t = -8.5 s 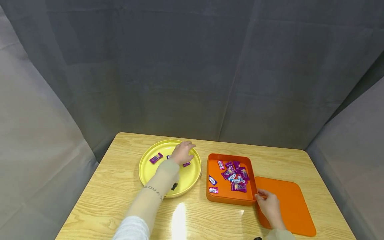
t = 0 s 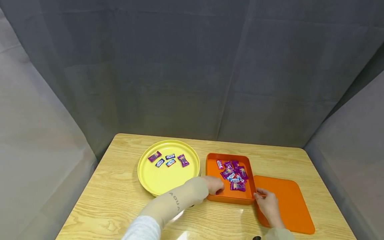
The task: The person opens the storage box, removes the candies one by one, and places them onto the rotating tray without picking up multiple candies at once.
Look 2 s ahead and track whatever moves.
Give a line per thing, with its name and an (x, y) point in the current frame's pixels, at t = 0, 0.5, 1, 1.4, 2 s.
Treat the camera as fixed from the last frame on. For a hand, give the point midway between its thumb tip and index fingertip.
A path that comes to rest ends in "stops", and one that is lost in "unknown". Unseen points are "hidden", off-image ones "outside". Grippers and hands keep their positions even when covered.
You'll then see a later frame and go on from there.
left hand: (221, 191) (222, 191) (223, 187) (226, 175) unknown

